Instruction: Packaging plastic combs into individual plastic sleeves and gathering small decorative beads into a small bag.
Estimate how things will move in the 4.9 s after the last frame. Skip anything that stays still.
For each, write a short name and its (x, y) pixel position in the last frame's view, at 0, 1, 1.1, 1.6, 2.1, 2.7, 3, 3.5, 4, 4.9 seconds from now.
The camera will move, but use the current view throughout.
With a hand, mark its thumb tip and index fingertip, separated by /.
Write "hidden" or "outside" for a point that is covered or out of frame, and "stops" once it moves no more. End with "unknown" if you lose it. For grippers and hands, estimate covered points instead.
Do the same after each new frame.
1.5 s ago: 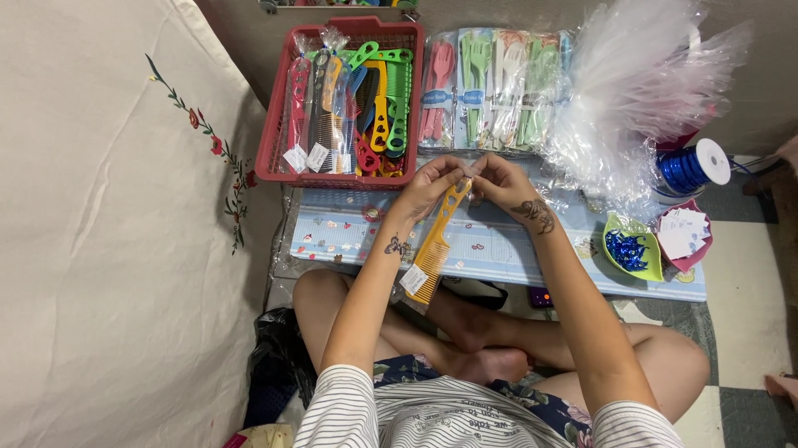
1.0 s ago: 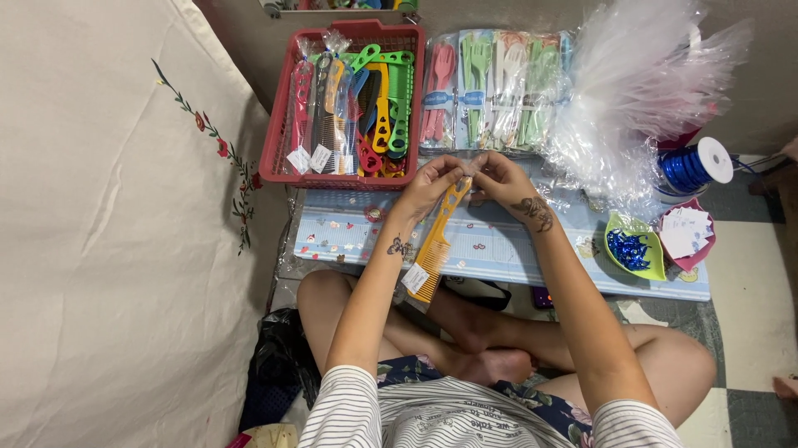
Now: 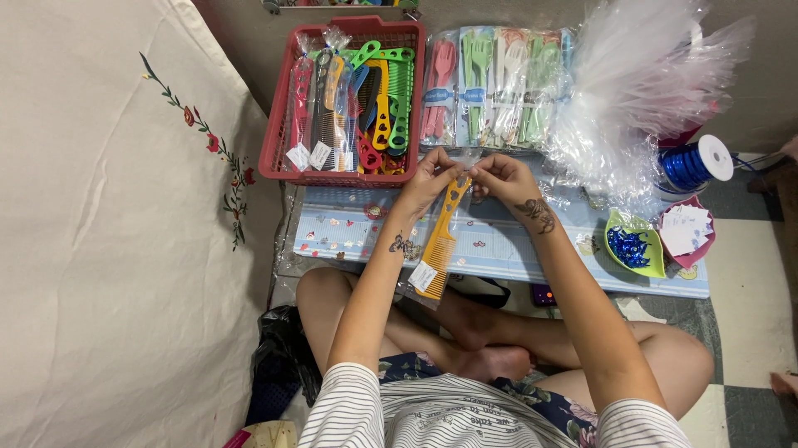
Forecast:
left hand: (460, 167)/(452, 169) (463, 175)/(465, 167) (464, 176)/(465, 168) (468, 189)/(470, 175) (459, 173)/(461, 167) (469, 177)/(473, 180) (471, 178)/(472, 176) (457, 162)/(463, 166) (470, 175)/(472, 174) (461, 169)/(463, 171)
right hand: (474, 171)/(474, 173) (477, 168)/(478, 169) (477, 169)/(478, 170) (473, 194)/(458, 162) (478, 185)/(477, 176) (480, 170)/(486, 170) (483, 168)/(490, 170) (477, 170)/(477, 168) stops

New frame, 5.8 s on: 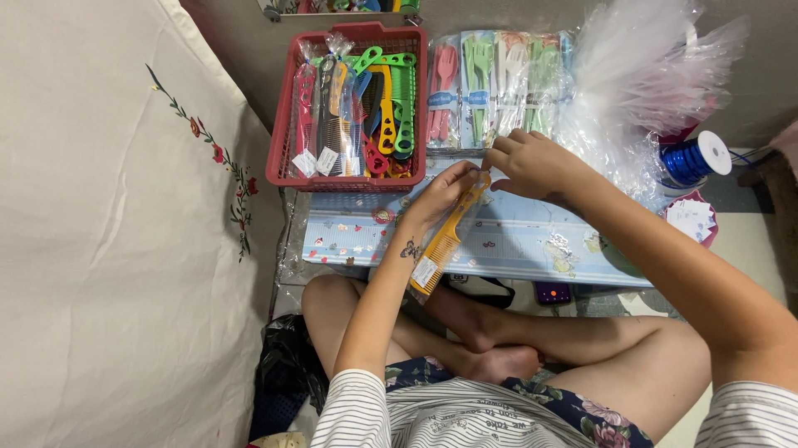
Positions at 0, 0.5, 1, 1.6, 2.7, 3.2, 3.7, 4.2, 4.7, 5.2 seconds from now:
yellow comb in clear plastic sleeve: (446, 236) (447, 237) (449, 250) (416, 255) (446, 221) (446, 221) (442, 232) (462, 239) (483, 247) (453, 243)
left hand: (477, 175)/(480, 175) (479, 174)/(483, 179) (500, 202)/(492, 197) (508, 264)/(510, 269) (486, 165)/(491, 156) (482, 164)/(486, 161) (490, 182)/(486, 176) (487, 198)/(504, 185) (468, 182)/(476, 182) (467, 169)/(475, 166)
right hand: (495, 187)/(492, 160) (505, 170)/(498, 167) (510, 191)/(504, 191) (536, 272)/(529, 268) (496, 151)/(493, 154) (497, 161)/(495, 150) (491, 173)/(490, 170) (494, 181)/(493, 185) (486, 174)/(484, 166) (473, 176)/(492, 167)

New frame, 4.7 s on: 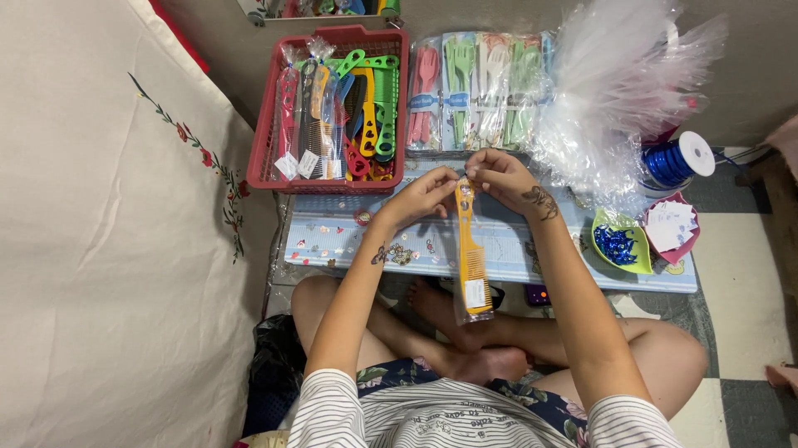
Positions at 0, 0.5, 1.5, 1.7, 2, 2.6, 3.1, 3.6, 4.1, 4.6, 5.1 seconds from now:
yellow comb in clear plastic sleeve: (469, 246) (440, 243) (471, 241) (482, 236) (475, 241) (475, 237) (475, 236) (473, 234) (491, 231) (487, 237) (472, 245)
left hand: (453, 182)/(461, 182) (452, 169)/(460, 165) (448, 171)/(452, 164) (452, 173)/(453, 165) (454, 173)/(451, 168) (449, 166)/(440, 165) (451, 168)/(448, 163) (445, 164)/(441, 163) (449, 173)/(443, 175) stops
right hand: (471, 173)/(470, 165) (459, 176)/(477, 166) (457, 169)/(459, 171) (458, 172)/(459, 170) (459, 175)/(460, 171) (452, 176)/(454, 165) (455, 175)/(457, 167) (464, 161)/(451, 174) (453, 180)/(461, 170) (450, 184)/(462, 171) (449, 187)/(461, 177)

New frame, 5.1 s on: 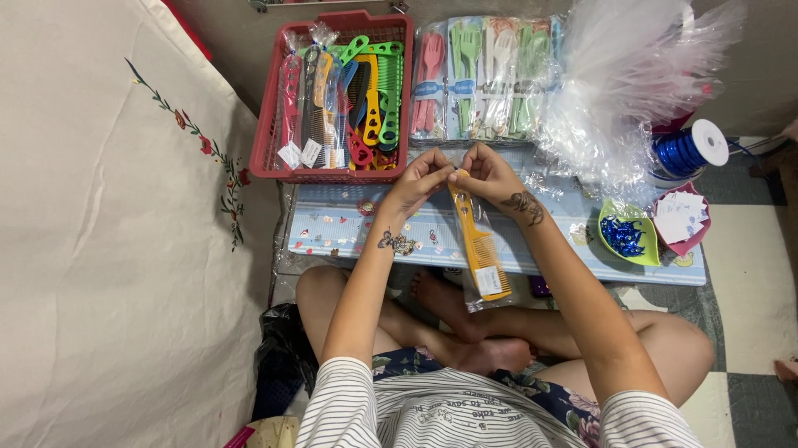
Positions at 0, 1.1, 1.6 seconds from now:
yellow comb in clear plastic sleeve: (475, 238) (351, 92) (313, 106)
left hand: (453, 166)/(447, 169) (337, 96)/(348, 67) (295, 112)/(300, 85)
right hand: (452, 179)/(464, 168) (480, 150)/(470, 149) (479, 149)/(470, 150)

